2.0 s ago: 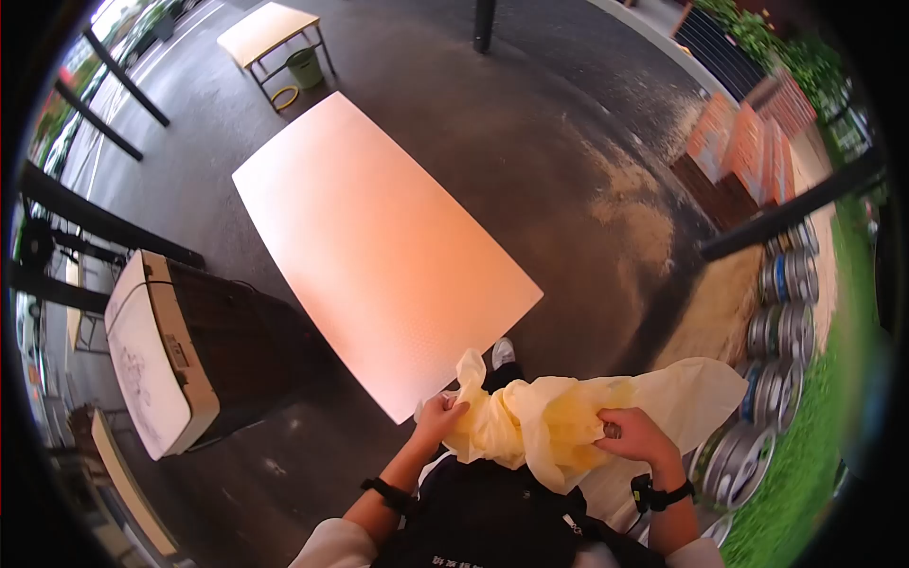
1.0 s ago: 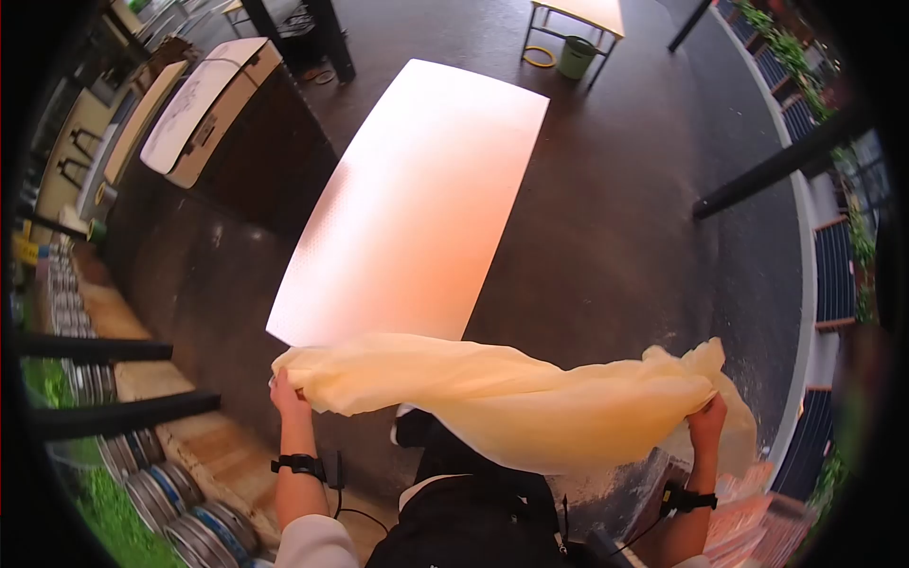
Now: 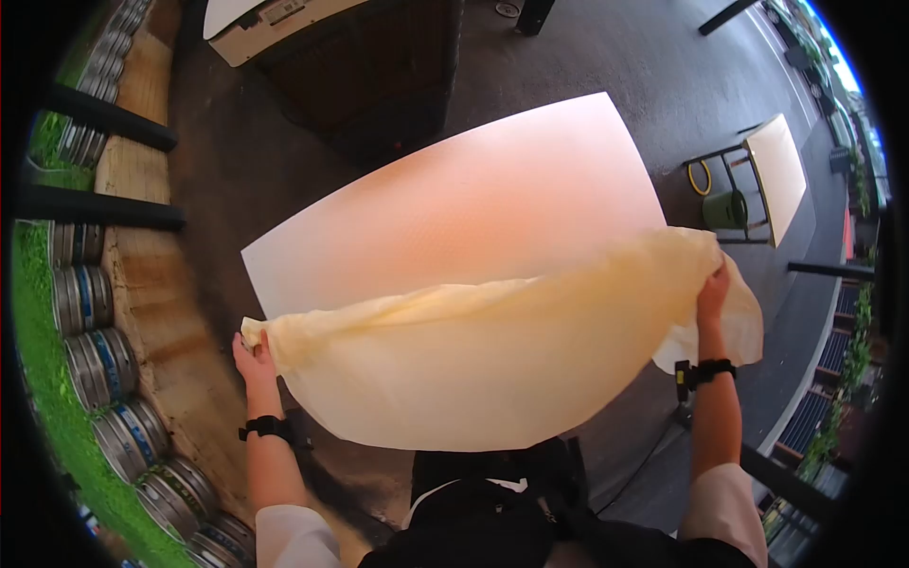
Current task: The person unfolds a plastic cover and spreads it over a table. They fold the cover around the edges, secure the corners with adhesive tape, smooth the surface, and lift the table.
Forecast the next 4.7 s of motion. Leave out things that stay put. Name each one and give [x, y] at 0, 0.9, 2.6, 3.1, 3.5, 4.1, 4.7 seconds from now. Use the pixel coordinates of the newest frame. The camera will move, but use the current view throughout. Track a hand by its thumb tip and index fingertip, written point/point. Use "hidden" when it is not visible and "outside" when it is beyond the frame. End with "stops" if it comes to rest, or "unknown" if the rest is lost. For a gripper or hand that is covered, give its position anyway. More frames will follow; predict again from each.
pale yellow plastic table cover: [483, 348] [491, 283] [550, 294] [600, 117] [743, 92] [532, 282] [544, 297]
left hand: [232, 332]/[241, 328] [500, 401]/[498, 398] [323, 305]/[326, 298] unknown
right hand: [703, 259]/[708, 244] [623, 227]/[624, 213] [654, 196]/[650, 201] [773, 41]/[763, 35] [797, 59]/[787, 53] [682, 287]/[677, 285] [658, 292]/[650, 300]

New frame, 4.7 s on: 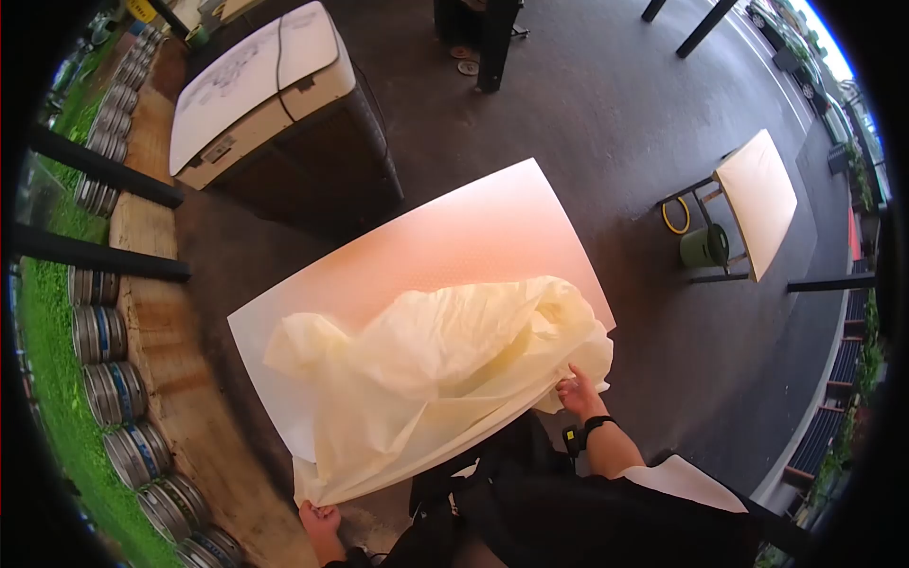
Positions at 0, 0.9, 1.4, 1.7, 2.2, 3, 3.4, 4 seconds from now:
pale yellow plastic table cover: [440, 372] [307, 244] [336, 349] [355, 355] [344, 352] [443, 311] [465, 301] [436, 325]
left hand: [307, 495]/[309, 493] [155, 415]/[162, 407] [289, 392]/[298, 392] [323, 391]/[333, 392] [335, 395]/[341, 397] [363, 355]/[361, 349] [441, 274]/[427, 253] [426, 309]/[418, 286]
right hand: [571, 363]/[564, 371] [568, 214]/[555, 202] [553, 311]/[554, 314] [558, 336]/[561, 337] [405, 318]/[411, 304] [604, 289]/[602, 293] [619, 309]/[623, 311] [481, 325]/[478, 313]

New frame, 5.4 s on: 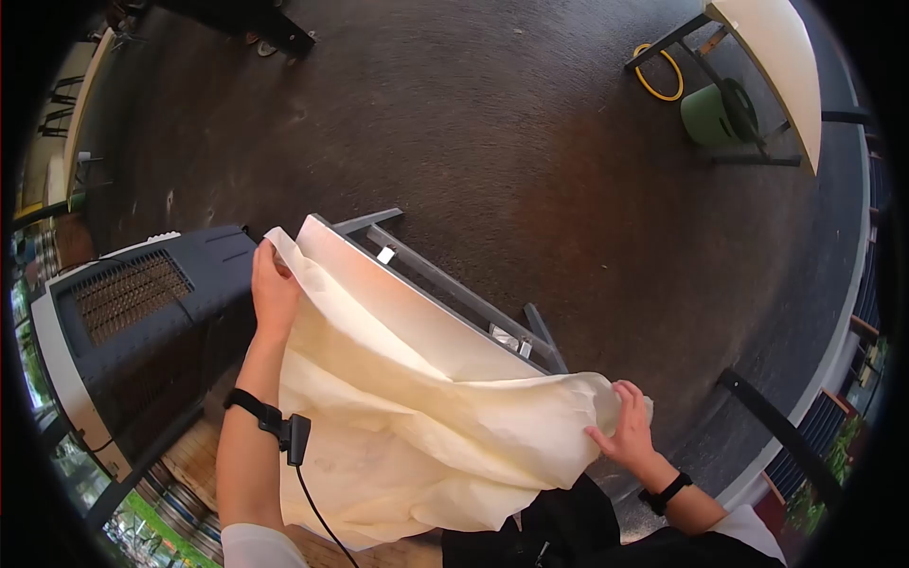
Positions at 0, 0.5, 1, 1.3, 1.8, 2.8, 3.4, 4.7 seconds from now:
pale yellow plastic table cover: [419, 433] [427, 411] [429, 410] [428, 418] [362, 434] [327, 482] [306, 497] [299, 474]
left hand: [300, 263]/[283, 240] [314, 181]/[307, 162] [337, 184]/[330, 163] [328, 215]/[313, 184] [355, 511]/[331, 503] [331, 527]/[314, 522] [274, 511]/[260, 507] [227, 482]/[219, 478]
right hand: [592, 423]/[606, 396] [619, 384]/[620, 383] [589, 358]/[593, 363] [592, 361]/[598, 360] [483, 503]/[469, 488] [451, 517]/[427, 500] [359, 522]/[340, 510] [343, 504]/[333, 492]

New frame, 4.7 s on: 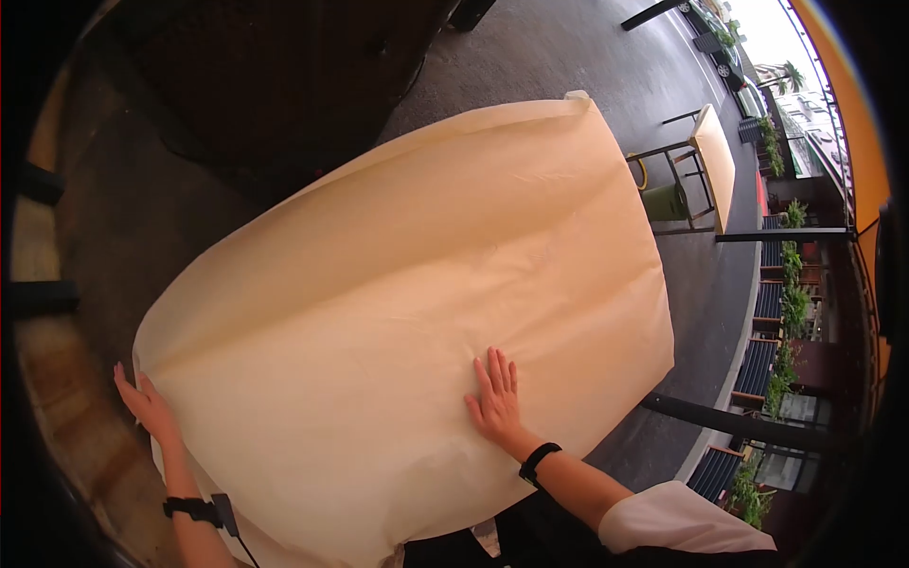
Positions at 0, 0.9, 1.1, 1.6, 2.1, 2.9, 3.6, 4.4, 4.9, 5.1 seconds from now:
pale yellow plastic table cover: [412, 334] [421, 320] [393, 341] [349, 380] [301, 402] [310, 405] [356, 362] [435, 305] [516, 264] [518, 257]
left hand: [139, 374]/[119, 363] [169, 381]/[150, 363] [163, 388]/[143, 375] [158, 394]/[167, 385] [288, 552]/[265, 557] [338, 551]/[344, 538] [251, 536]/[237, 540] [252, 322]/[239, 281] [452, 241]/[450, 195] [561, 173]/[563, 144]
right hand: [469, 397]/[479, 360] [547, 410]/[568, 408] [541, 419]/[564, 417] [484, 432]/[489, 399] [435, 443]/[422, 411] [423, 457]/[402, 430] [446, 438]/[438, 404] [467, 408]/[473, 372] [646, 334]/[656, 324] [651, 300]/[657, 293]

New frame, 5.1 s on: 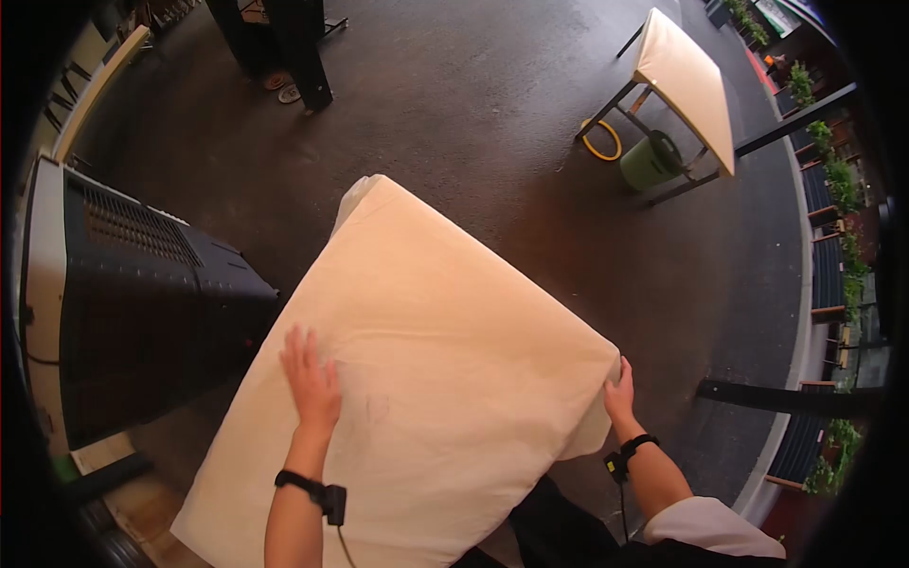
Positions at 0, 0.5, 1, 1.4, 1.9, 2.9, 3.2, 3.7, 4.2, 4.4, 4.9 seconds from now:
pale yellow plastic table cover: [398, 398] [399, 423] [391, 438] [389, 433] [389, 428] [391, 423] [404, 428] [416, 429] [416, 429] [416, 460] [363, 473]
left hand: [326, 365]/[309, 332] [407, 216]/[401, 182] [398, 207]/[391, 175] [393, 197]/[388, 169] [418, 184]/[419, 163] [411, 178]/[411, 158] [408, 191]/[402, 161] [301, 520]/[273, 509] outside/[333, 567] outside/[289, 564] [208, 522]/[196, 519]
right hand: [607, 379]/[617, 362] [617, 364]/[615, 362] [630, 355]/[628, 349] [630, 354]/[628, 347] [636, 345]/[635, 337] [624, 341]/[624, 325] [620, 344]/[618, 346] [585, 355]/[588, 330] [450, 435]/[439, 411] [388, 472]/[367, 450] [373, 463]/[359, 442]

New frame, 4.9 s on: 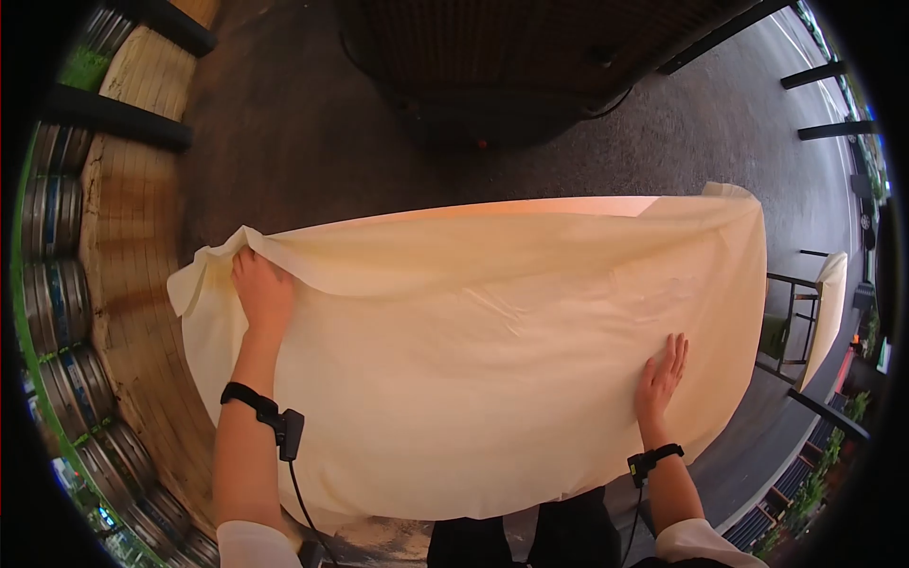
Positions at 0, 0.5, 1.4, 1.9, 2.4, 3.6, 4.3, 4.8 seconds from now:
pale yellow plastic table cover: [476, 348] [478, 348] [548, 316] [548, 316] [548, 316] [548, 316] [554, 333] [558, 322]
left hand: [281, 265]/[263, 245] [252, 224]/[251, 234] [519, 397]/[525, 355] [708, 436]/[719, 413] [724, 389]/[730, 369] [727, 371]/[712, 383] [730, 389]/[725, 405] [721, 392]/[712, 406]
right hand: [654, 361]/[672, 336] [655, 359]/[672, 334] [652, 362]/[674, 335] [735, 443]/[746, 426] [768, 429]/[770, 422] [763, 246]/[750, 209] [734, 186]/[727, 187] [728, 156]/[719, 162]

